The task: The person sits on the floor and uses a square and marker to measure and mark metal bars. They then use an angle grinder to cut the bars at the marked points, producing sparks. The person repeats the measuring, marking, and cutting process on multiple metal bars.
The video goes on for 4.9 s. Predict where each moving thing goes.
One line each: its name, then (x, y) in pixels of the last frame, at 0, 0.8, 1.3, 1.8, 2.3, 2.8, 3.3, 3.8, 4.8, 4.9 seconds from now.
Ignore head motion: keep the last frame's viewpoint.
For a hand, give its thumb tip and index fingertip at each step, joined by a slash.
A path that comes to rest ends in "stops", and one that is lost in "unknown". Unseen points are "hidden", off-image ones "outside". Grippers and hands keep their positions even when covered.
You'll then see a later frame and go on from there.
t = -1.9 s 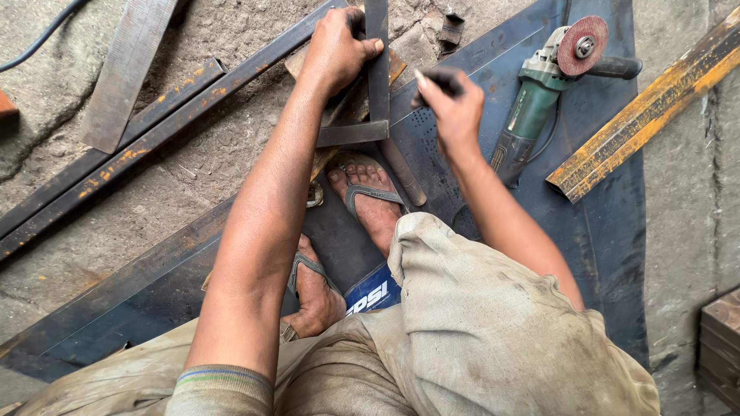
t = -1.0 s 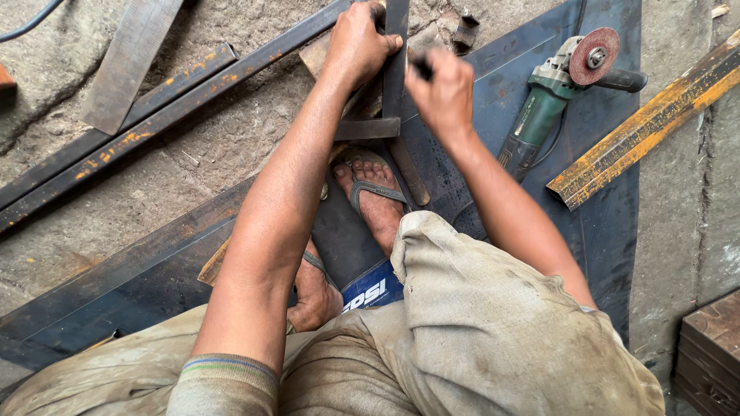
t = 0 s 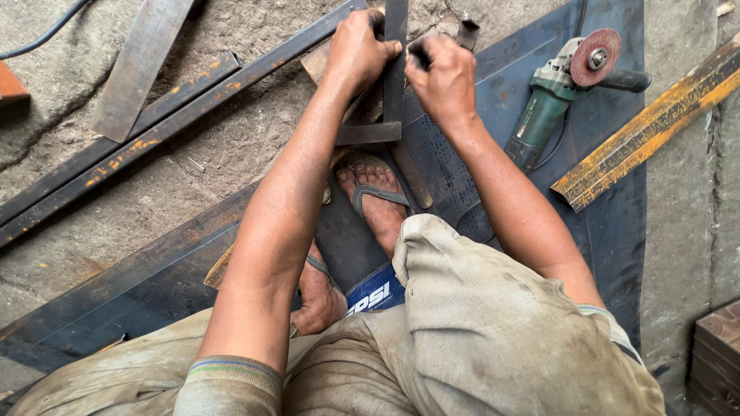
steel try square: (393, 76) (510, 91) (466, 144) stops
small white chalk piece: (408, 55) (532, 131) (493, 156) (460, 178) stops
short rusty yellow angle iron: (328, 162) (324, 171) (321, 187) (340, 157) (334, 158) (329, 145) stops
green angle grinder: (546, 106) (546, 106) (546, 106) (546, 106) (546, 106) (546, 106) (561, 114) (560, 130) (536, 111) (537, 118)
wooden mallet: (320, 62) (320, 62) (320, 62) (352, 72) (346, 54) (342, 43) stops
left hand: (397, 49)/(387, 30) (347, 128)/(315, 109) (344, 180)/(317, 166) (365, 152)/(339, 138) (358, 146)/(331, 126) (357, 139)/(329, 122) (359, 139)/(329, 124) (513, 251)/(491, 178) (469, 231)/(458, 180) (406, 173)/(395, 148)
right hand: (412, 51)/(417, 52) (537, 135)/(542, 123) (442, 182)/(459, 163) (392, 166)/(408, 150) (387, 141)/(405, 117) (388, 145)/(406, 116) (541, 142)/(568, 133) (527, 173)/(538, 152) (503, 152)/(513, 130) (503, 157)/(521, 127)

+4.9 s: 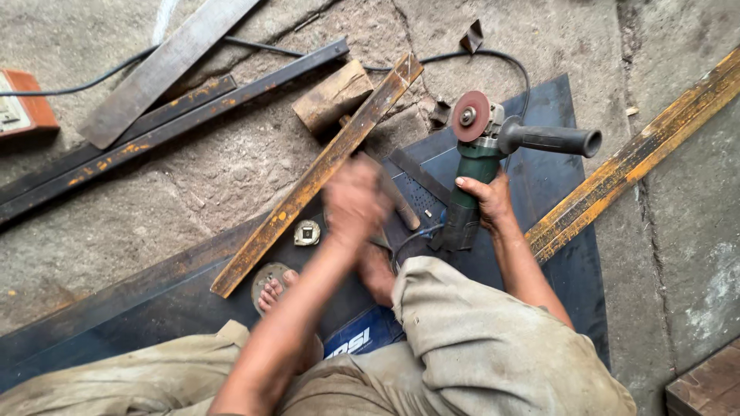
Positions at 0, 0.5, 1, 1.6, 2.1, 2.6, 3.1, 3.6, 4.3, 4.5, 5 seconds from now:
green angle grinder: (478, 169) (457, 137) (442, 130) (441, 128) (440, 127) (441, 123) (439, 118) (438, 114) stops
left hand: (384, 193)/(377, 170) (347, 164)/(322, 147) stops
right hand: (460, 180)/(470, 162) (442, 152)/(462, 124) (427, 150)/(448, 121) (426, 147)/(445, 120) (427, 146)/(444, 119) (427, 142)/(445, 118) (427, 136)/(448, 110) (426, 133)/(444, 110) (425, 129)/(446, 103) stops

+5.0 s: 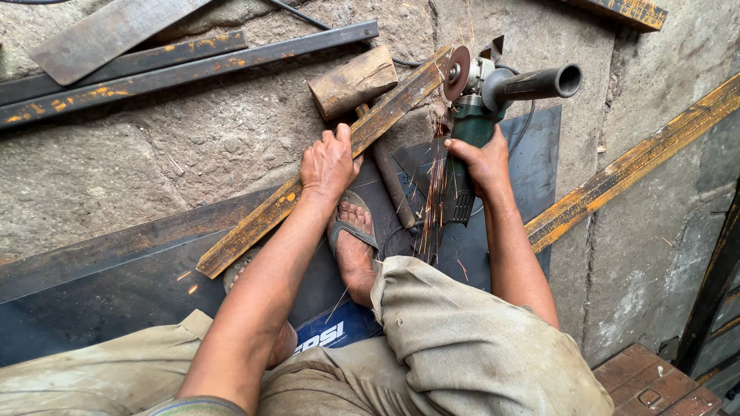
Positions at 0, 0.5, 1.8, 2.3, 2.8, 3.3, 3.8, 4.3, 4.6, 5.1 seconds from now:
short rusty yellow angle iron: (327, 162) (328, 161) (328, 162) (329, 161) (333, 159) (341, 160) (279, 146) (303, 150) stops
green angle grinder: (472, 131) (472, 128) (475, 123) (477, 119) (492, 126) (505, 182) (513, 205) (512, 193) (504, 195) (512, 204)
left hand: (361, 158)/(340, 137) (362, 156)/(341, 136) (362, 157)/(341, 137) (363, 158)/(342, 137) (363, 157)/(342, 137) (332, 149)/(334, 130) (290, 166)/(288, 121) (457, 255)/(454, 251) (447, 261)/(441, 255) (459, 266)/(445, 212)
right hand: (451, 143)/(471, 123) (451, 139)/(472, 118) (452, 133)/(473, 112) (454, 132)/(474, 112) (468, 137)/(489, 113) (470, 192)/(483, 171) (479, 210)/(484, 187) (483, 192)/(470, 186) (473, 196)/(454, 192) (471, 207)/(473, 198)

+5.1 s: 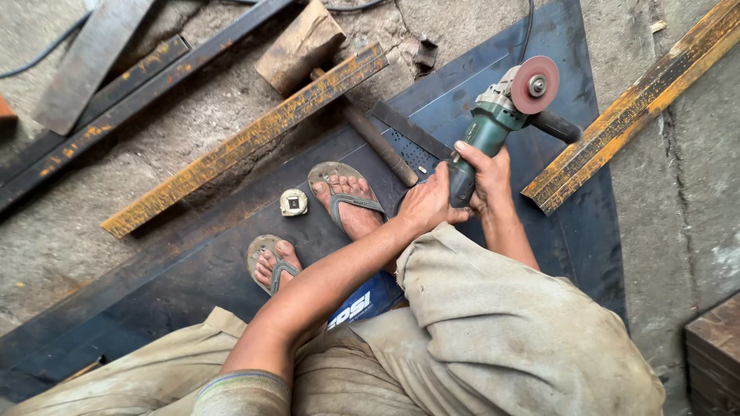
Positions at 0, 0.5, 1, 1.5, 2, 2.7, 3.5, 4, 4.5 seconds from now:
steel try square: (419, 136) (419, 136) (415, 138) (412, 132) (514, 49) outside (317, 38) stops
green angle grinder: (486, 133) (535, 101) (541, 100) stops
left hand: (469, 218)/(444, 162) (317, 168)/(312, 154) (324, 179)/(323, 167) (247, 223)/(237, 205) outside (360, 218)/(351, 179) (328, 118)/(321, 88) (320, 111)/(329, 78) (323, 120)/(330, 77)
right hand: (466, 149)/(474, 137) (514, 108)/(535, 102) (412, 172)/(416, 164) (428, 149)/(450, 135) (521, 111)/(525, 105) outside (357, 92)/(355, 101) (347, 84)/(350, 97) (350, 84)/(348, 94)

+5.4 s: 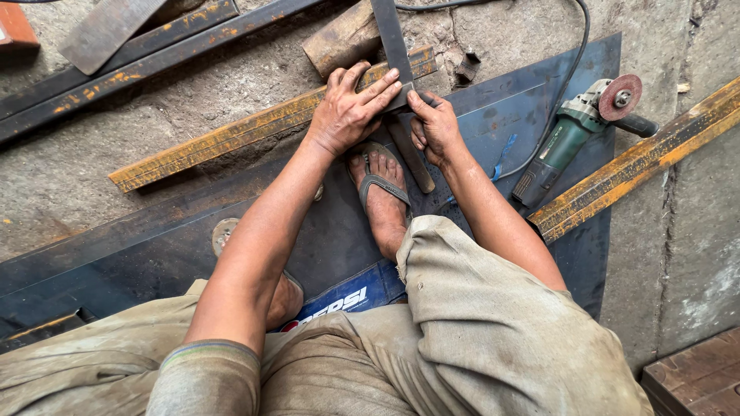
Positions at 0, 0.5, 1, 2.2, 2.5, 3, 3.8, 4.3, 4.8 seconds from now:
small white chalk piece: hidden (450, 124) (451, 116) (406, 57) (407, 59) (408, 62) (408, 59) (408, 57) (422, 82)
right hand: (413, 92)/(410, 102) (464, 120)/(452, 105) (460, 118)/(456, 110) (408, 59)/(412, 51) (416, 66)/(417, 59) (415, 61)/(414, 53) (427, 84)/(426, 77) (412, 60)/(414, 50) (420, 57)/(423, 57)

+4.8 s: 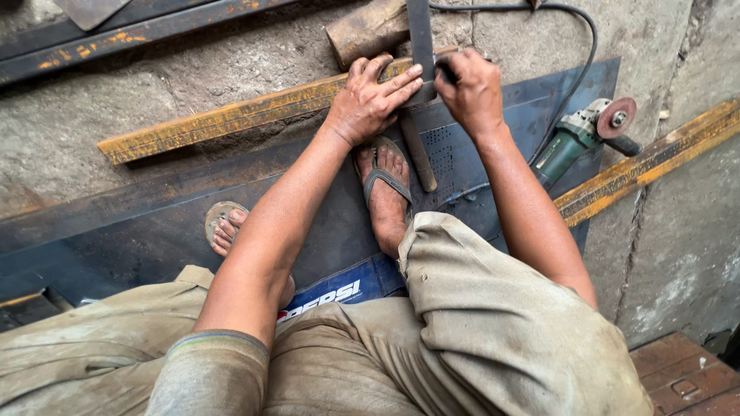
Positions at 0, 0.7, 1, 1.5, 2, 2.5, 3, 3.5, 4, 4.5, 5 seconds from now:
steel try square: (421, 44) (439, 69) (500, 105) (411, 76) stops
small white chalk piece: (441, 89) (451, 119) (489, 158) (425, 133) (422, 126) (444, 114) (434, 93) (431, 95) (442, 100) (434, 95) (430, 101)
short rusty yellow angle iron: (280, 105) (280, 105) (292, 114) (292, 121) (279, 130) stops
left hand: (393, 113)/(417, 85) (378, 124)/(364, 76) (363, 116)/(344, 86) (375, 132)/(367, 91) (397, 139)/(418, 120) stops
right hand: (442, 63)/(444, 64) (453, 126)/(456, 116) (485, 164)/(492, 158) (428, 139)/(434, 128) (424, 132)/(428, 124) (448, 120)/(450, 114) (441, 96)/(443, 90) (434, 98)/(439, 92) (449, 107)/(450, 100) (440, 96)/(440, 91) (431, 104)/(437, 99)

